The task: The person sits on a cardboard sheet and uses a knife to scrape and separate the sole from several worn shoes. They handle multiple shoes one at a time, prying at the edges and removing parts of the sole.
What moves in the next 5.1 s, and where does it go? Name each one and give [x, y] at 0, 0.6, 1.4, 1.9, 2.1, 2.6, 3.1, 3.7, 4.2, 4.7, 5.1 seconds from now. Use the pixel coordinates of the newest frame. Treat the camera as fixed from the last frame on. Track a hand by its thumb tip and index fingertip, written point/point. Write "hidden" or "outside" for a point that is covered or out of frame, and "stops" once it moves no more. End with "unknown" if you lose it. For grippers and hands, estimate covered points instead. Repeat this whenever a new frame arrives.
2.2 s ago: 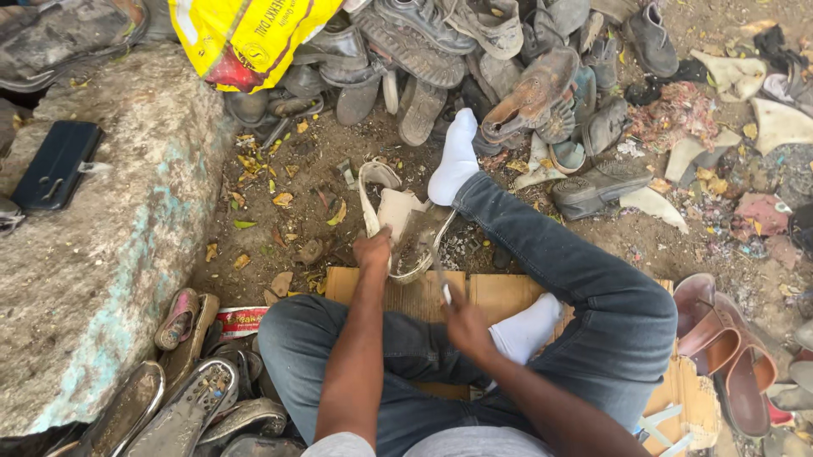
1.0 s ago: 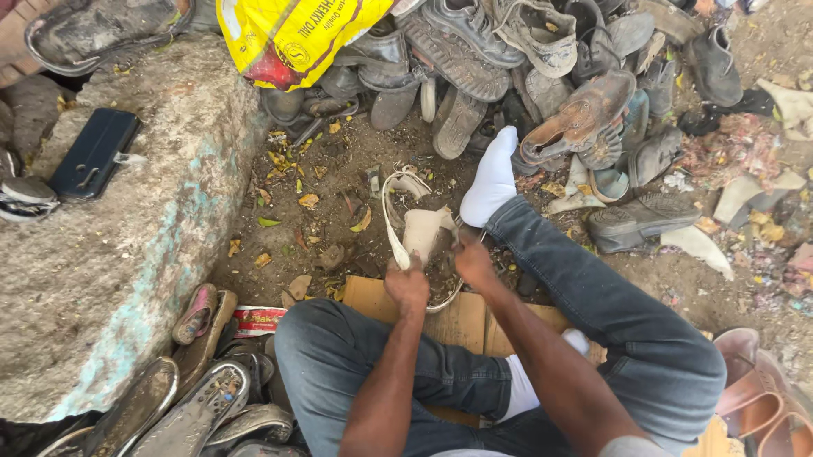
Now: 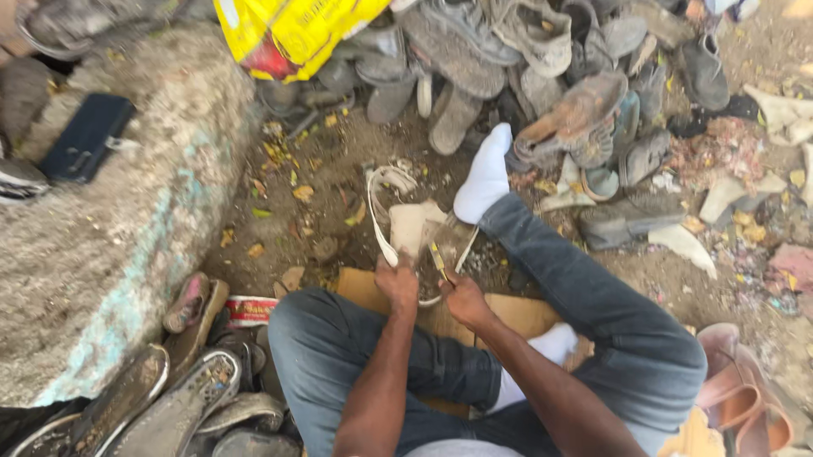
knife: [440, 263] [429, 270] [442, 299] [472, 317] [428, 295] [494, 302] [501, 289] [508, 279] [545, 264] [600, 120] [494, 201]
cream shoe upper: [404, 220] [389, 226] [372, 253] [353, 279] [343, 283] [305, 263] hidden hidden hidden hidden hidden
white-rimmed shoe sole: [445, 258] [445, 258] [445, 260] [445, 260] [445, 260] [445, 260] [445, 260] [443, 275] [143, 381] stops
brown leather shoe (upper): [572, 117] [572, 117] [572, 117] [572, 117] [572, 117] [572, 117] [572, 117] [572, 117] [572, 117] [578, 110] [465, 195]
left hand: [405, 251]/[399, 253] [397, 258]/[392, 261] [391, 283]/[383, 272] [380, 299]/[373, 288] [375, 302]/[369, 290] [358, 283]/[340, 267] [493, 279]/[480, 261] [412, 290]/[422, 294] [376, 345]/[374, 328] [428, 230]/[421, 218] [432, 227]/[407, 202]
right hand: [441, 276]/[442, 273] [431, 281]/[428, 272] [446, 311]/[442, 294] [490, 345]/[483, 316] [432, 306]/[425, 288] [512, 340]/[511, 315] [507, 326]/[508, 306] [512, 318]/[515, 295] [541, 290]/[537, 281] [554, 132]/[564, 137] [461, 207]/[465, 205]

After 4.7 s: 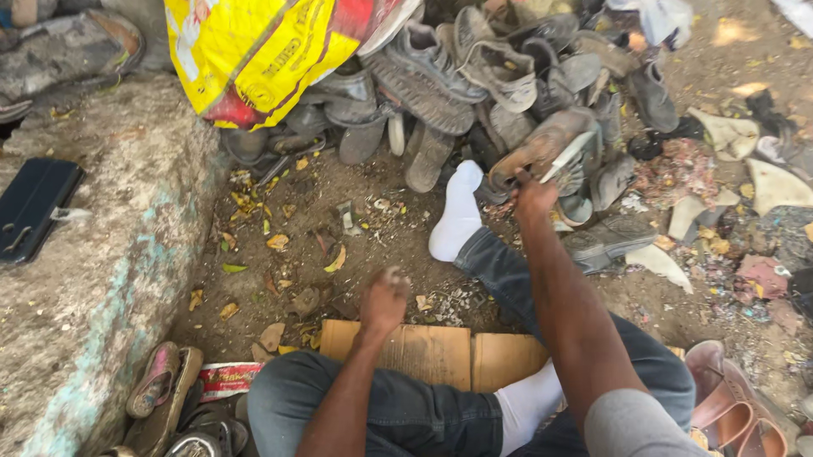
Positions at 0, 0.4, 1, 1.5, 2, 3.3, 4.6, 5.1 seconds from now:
knife: [563, 160] [468, 248] [484, 315] [446, 322] [430, 324] [414, 335] [419, 329] [429, 344]
brown leather shoe (upper): [540, 150] [438, 245] [381, 270] [390, 256] [395, 259] [394, 253] [394, 254] [392, 262]
left hand: [402, 282]/[395, 269] [407, 283]/[379, 256] [383, 235]/[337, 225] [416, 275]/[380, 229] [419, 279]/[384, 228] [418, 269]/[389, 228] [424, 275]/[387, 240] [420, 271]/[377, 243]
right hand: [520, 172]/[530, 176] [435, 256]/[439, 253] [479, 351]/[474, 356] [463, 347]/[460, 338] [452, 348]/[451, 334] [423, 351]/[422, 344] [430, 349]/[428, 345] [434, 357]/[434, 345]

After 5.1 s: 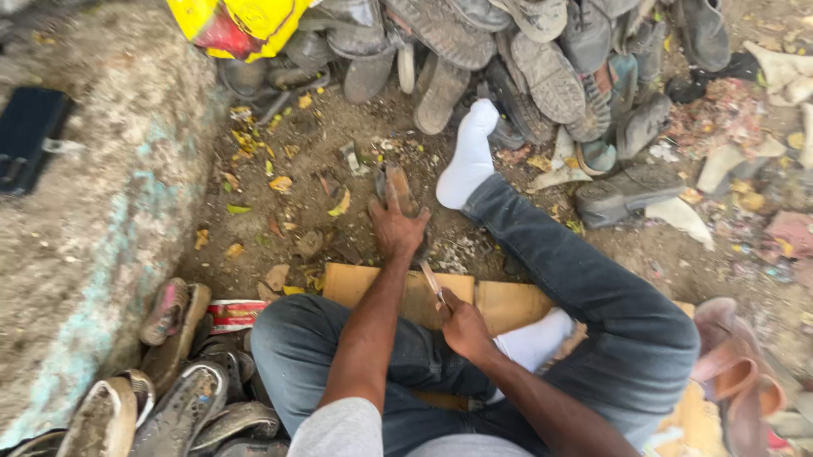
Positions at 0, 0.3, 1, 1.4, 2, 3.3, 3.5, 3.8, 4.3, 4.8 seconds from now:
knife: [433, 283] [432, 285] [429, 281] [433, 262] [431, 259] [437, 235] [434, 249] [427, 249] [410, 258] [418, 258]
brown leather shoe (upper): [399, 201] [394, 203] [388, 201] [370, 204] [361, 226] [364, 224] [363, 225] [365, 219] [362, 220] [371, 227]
left hand: [428, 211]/[384, 181] [428, 212]/[382, 185] [419, 209]/[370, 189] [436, 227]/[402, 228] [420, 235]/[411, 236] [426, 202]/[414, 210] [420, 198]/[416, 212] [417, 191]/[417, 199] [410, 183]/[409, 195] [424, 236]/[395, 204]
right hand: [438, 296]/[438, 285] [435, 294]/[435, 283] [433, 293]/[432, 281] [442, 286]/[445, 280] [437, 279]/[443, 273] [439, 248]/[440, 235] [439, 262]/[438, 253] [429, 267]/[429, 262] [416, 280]/[415, 270] [421, 274]/[422, 260]

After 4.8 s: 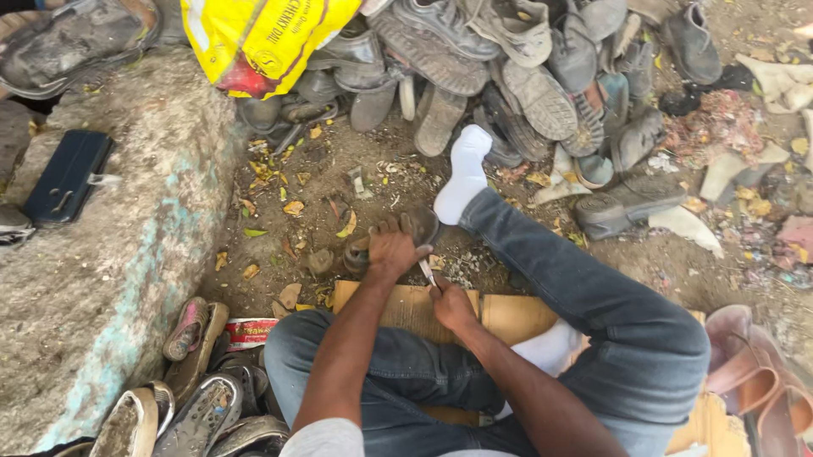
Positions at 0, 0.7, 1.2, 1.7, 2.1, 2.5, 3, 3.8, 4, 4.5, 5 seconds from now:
knife: [427, 272] [422, 236] [417, 253] [415, 268] [404, 256] [403, 275] [408, 309] [437, 286] [426, 269] [428, 270] [434, 277]
brown leather shoe (upper): [381, 244] [397, 228] [398, 226] [397, 222] [394, 219] [395, 223] [399, 236] [404, 226] [402, 227] stops
left hand: [432, 250]/[403, 222] [412, 212]/[402, 217] [406, 209]/[398, 217] [393, 204]/[391, 211] [392, 203]/[390, 209] [390, 203]/[390, 210] [410, 255]/[394, 226] [417, 234]/[395, 225] [417, 231]/[402, 229] [413, 229]/[399, 232] [404, 224]/[397, 231]
right hand: [431, 287]/[431, 274] [426, 256]/[428, 248] [413, 269]/[418, 262] [412, 293]/[416, 273] [397, 273]/[399, 263] [396, 289]/[399, 278] [408, 333]/[404, 328] [439, 302]/[440, 282] [430, 280]/[430, 268] [428, 299]/[432, 285] [427, 302]/[432, 288]

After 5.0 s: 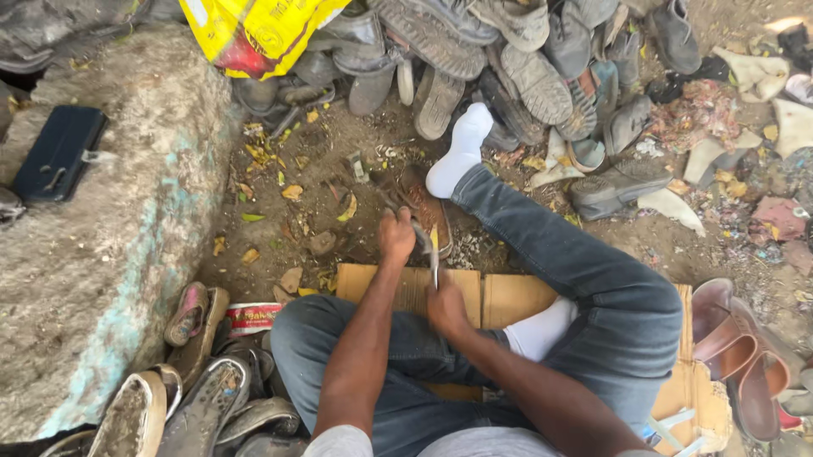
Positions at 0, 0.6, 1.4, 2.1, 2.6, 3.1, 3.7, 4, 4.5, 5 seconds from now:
knife: [434, 258] [437, 252] [412, 211] [419, 230] [424, 246] [412, 240] [416, 249] [431, 258] [426, 258] [449, 267]
brown leather shoe (upper): [403, 216] [385, 215] [387, 209] [382, 234] [376, 241] [371, 237] [375, 234] [378, 233] [377, 232] [350, 239]
brown shoe sole: [428, 213] [420, 209] [416, 193] [410, 205] [417, 212] [414, 209] [414, 207] [417, 210] [415, 207] [418, 216]
left hand: [403, 206]/[395, 214] [377, 218]/[376, 221] [393, 211]/[383, 226] [382, 241]/[382, 252] [375, 241]/[360, 247] [403, 239]/[401, 249] [404, 239]/[401, 248] [403, 241]/[398, 248] [396, 243]/[395, 251] [352, 233]/[357, 249]
right hand: [428, 282]/[433, 269] [435, 279]/[441, 261] [427, 229]/[421, 208] [431, 244]/[430, 237] [436, 262]/[430, 243] [422, 252]/[420, 239] [432, 261]/[432, 253] [443, 268]/[436, 248] [438, 277]/[432, 260] [460, 286]/[457, 267]

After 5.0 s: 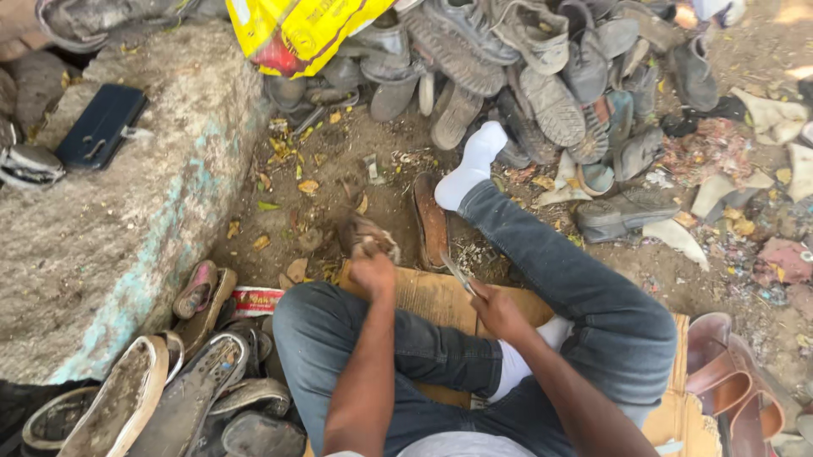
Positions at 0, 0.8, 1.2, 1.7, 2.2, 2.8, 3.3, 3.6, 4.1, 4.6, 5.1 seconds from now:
knife: [459, 275] [435, 272] [441, 261] [475, 246] [457, 242] [451, 246] [454, 241] [455, 247] [467, 230] [461, 234] [471, 233]
brown leather shoe (upper): [366, 239] [381, 211] [637, 227] hidden hidden hidden hidden hidden hidden hidden hidden
brown shoe sole: [431, 221] [431, 221] [431, 221] [438, 224] [222, 314] [201, 370] stops
small dusty grey shoe: [456, 118] [456, 118] [456, 118] [456, 118] [456, 118] [456, 114] [396, 188] [394, 190] [417, 202] [433, 216] [440, 222]
left hand: [369, 233]/[371, 250] [397, 229]/[373, 227] [436, 234]/[414, 238] [443, 233]/[426, 244] [275, 319]/[282, 297] [453, 129]/[430, 136] [397, 231]/[392, 216] [412, 226]/[392, 209] [409, 242]/[406, 231] [438, 243]/[437, 229] [436, 255]/[436, 244]
right hand: [467, 295]/[466, 277] [451, 294]/[447, 274] [453, 287]/[453, 269] [477, 267]/[480, 252] [462, 269]/[465, 252] [452, 272]/[458, 249] [451, 271]/[461, 253] [455, 275]/[463, 255] [468, 259]/[465, 249] [465, 270]/[469, 253] [474, 264]/[478, 247]

